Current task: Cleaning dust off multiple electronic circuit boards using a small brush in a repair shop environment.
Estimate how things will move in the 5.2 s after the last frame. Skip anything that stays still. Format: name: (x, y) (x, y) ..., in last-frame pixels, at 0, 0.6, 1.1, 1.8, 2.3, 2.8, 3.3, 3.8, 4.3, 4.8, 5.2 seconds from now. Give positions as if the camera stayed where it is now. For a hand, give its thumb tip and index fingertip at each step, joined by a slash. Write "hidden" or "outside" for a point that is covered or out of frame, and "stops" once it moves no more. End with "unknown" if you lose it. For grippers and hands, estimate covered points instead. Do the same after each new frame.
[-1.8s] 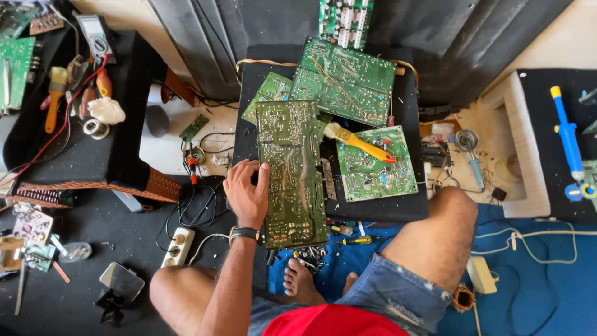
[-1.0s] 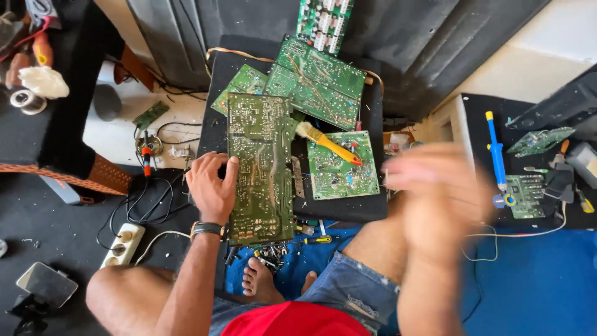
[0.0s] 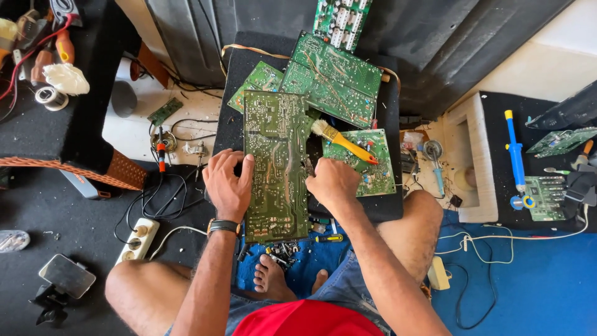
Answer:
small flat metal blade: (310, 168) (340, 161) (356, 164) (382, 161) (369, 153) (359, 152) (359, 152) (347, 156) stops
right hand: (311, 179)/(319, 180) (340, 165)/(341, 166) (350, 169)/(357, 165) (397, 153)/(375, 145) (369, 150)/(362, 149) (356, 154)/(349, 156) (356, 155)/(348, 156) (345, 158)/(338, 159) stops

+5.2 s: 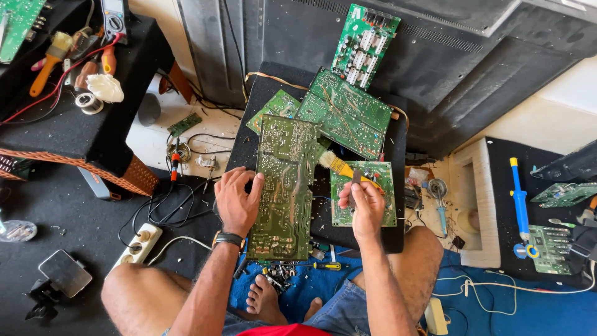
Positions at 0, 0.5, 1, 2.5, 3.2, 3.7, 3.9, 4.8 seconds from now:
long olive-green circuit board: (285, 188) (285, 188) (285, 188) (283, 189) (261, 184) (296, 138) (322, 148) (328, 151)
small flat metal blade: (355, 183) (357, 184) (357, 184) (354, 187) (352, 184) (371, 198) (400, 191) (359, 180)
left hand: (261, 173)/(258, 184) (262, 173)/(259, 184) (262, 173)/(259, 185) (254, 254)/(257, 252) (230, 234)/(229, 225) (224, 177)/(225, 168) (271, 140)/(271, 148) (281, 152)/(279, 166)
right hand: (354, 186)/(347, 188) (355, 187)/(347, 187) (355, 187)/(347, 187) (352, 192)/(345, 193) (351, 189)/(344, 190) (381, 187)/(371, 187) (404, 185)/(394, 185) (357, 184)/(350, 184)

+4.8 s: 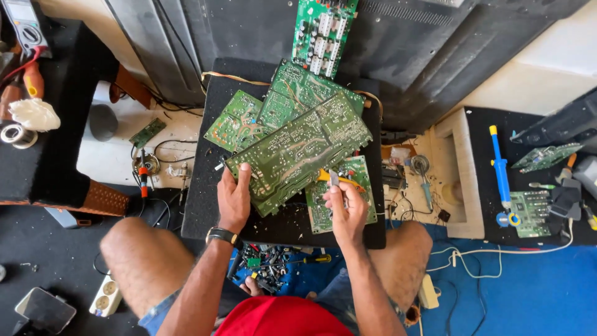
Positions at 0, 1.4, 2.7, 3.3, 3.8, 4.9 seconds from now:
small flat metal blade: (335, 182) (337, 189) (332, 183) (301, 192) (296, 188) (295, 188)
left hand: (248, 164)/(248, 178) (256, 171)/(258, 186) (261, 180)/(252, 180) (264, 179)/(254, 178) (263, 176)/(255, 179) (250, 172)/(250, 182)
right hand: (333, 187)/(326, 186) (337, 193)/(330, 193) (330, 190)/(326, 185) (303, 194)/(303, 191) (300, 189)/(301, 193) (298, 190)/(300, 194)

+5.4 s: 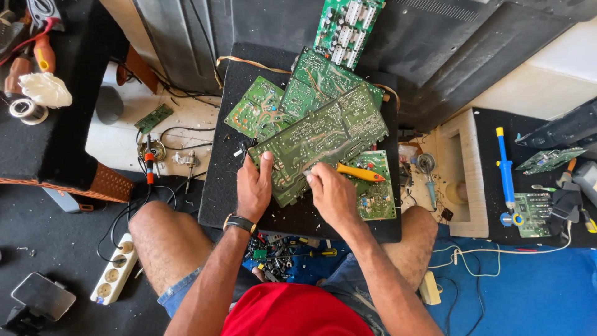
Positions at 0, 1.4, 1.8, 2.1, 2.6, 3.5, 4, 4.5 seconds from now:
small flat metal blade: (308, 174) (304, 183) (310, 182) (317, 183) (308, 187) (322, 161) (320, 162) hidden
left hand: (268, 154)/(266, 165) (268, 155)/(267, 166) (260, 156)/(268, 166) (250, 155)/(267, 164) (259, 154)/(264, 167) (269, 155)/(266, 168) stops
right hand: (311, 177)/(312, 182) (307, 185)/(309, 188) (311, 185)/(313, 187) (316, 187)/(316, 190) (308, 190)/(310, 192) (322, 165)/(323, 164) stops

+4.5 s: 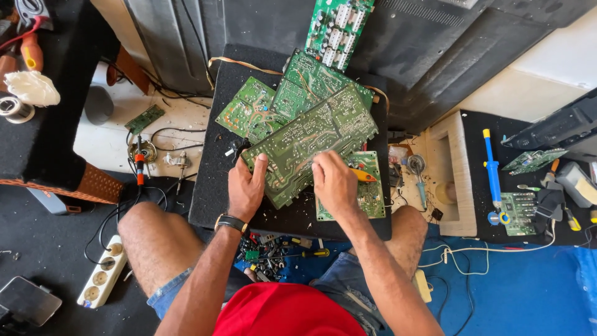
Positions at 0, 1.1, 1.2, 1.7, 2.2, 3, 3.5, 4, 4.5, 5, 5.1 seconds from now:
small flat metal blade: hidden hidden hidden hidden (307, 166) hidden hidden hidden (333, 151) hidden hidden
right hand: (317, 162)/(315, 163) (315, 165)/(311, 168) (318, 163)/(313, 165) (314, 166)/(312, 168) (313, 167)/(311, 168) (314, 164)/(312, 167) (311, 168)/(309, 171) (313, 170)/(310, 172) (335, 156)/(337, 156) (325, 161)/(323, 163) (328, 158)/(324, 161)

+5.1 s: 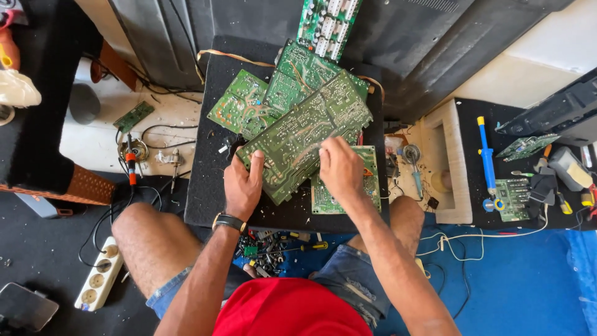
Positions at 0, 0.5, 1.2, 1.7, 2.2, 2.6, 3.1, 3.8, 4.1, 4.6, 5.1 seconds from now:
small flat metal blade: hidden hidden hidden (322, 146) (314, 151) (321, 151) hidden hidden hidden hidden (321, 197)
right hand: (323, 150)/(320, 153) (317, 154)/(317, 154) (323, 150)/(319, 150) (323, 151)/(319, 152) (320, 155)/(317, 156) (323, 154)/(320, 155) (321, 153)/(317, 154) (319, 153)/(317, 154) (319, 154)/(319, 154) (315, 158)/(311, 159) (330, 182)/(331, 180)

